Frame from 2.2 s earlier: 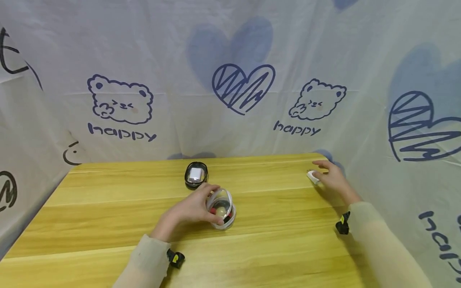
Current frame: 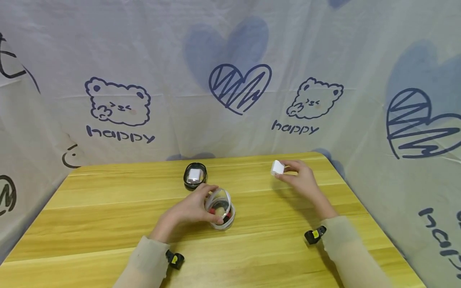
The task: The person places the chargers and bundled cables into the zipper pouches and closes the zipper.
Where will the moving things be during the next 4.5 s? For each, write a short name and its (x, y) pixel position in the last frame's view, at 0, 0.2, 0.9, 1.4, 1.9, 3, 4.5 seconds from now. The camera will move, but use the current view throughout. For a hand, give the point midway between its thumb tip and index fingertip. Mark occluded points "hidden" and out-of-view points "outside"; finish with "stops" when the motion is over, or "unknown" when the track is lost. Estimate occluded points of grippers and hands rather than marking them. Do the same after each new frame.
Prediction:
white charger: (277, 168) (269, 169) (244, 187) (233, 201) (222, 207) (220, 209) (224, 203)
right hand: (275, 167) (266, 168) (242, 186) (230, 199) (223, 205) (229, 193) (231, 196)

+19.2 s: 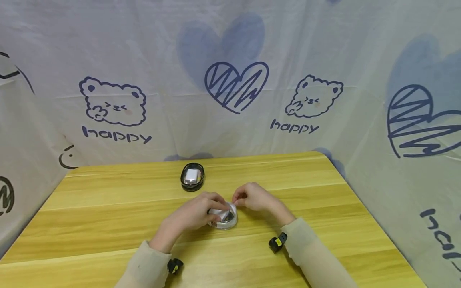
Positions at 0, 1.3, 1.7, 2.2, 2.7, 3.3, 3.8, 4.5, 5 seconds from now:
right hand: (232, 200) (235, 201) (233, 200) (235, 204) (239, 207) (236, 200) (235, 199) (241, 204) (239, 199)

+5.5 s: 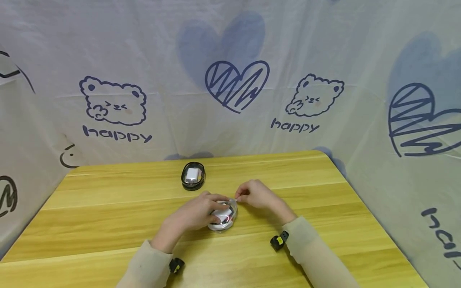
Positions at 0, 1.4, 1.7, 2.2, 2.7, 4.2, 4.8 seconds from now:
right hand: (235, 197) (239, 202) (237, 198) (237, 199) (237, 204) (232, 208) (231, 203)

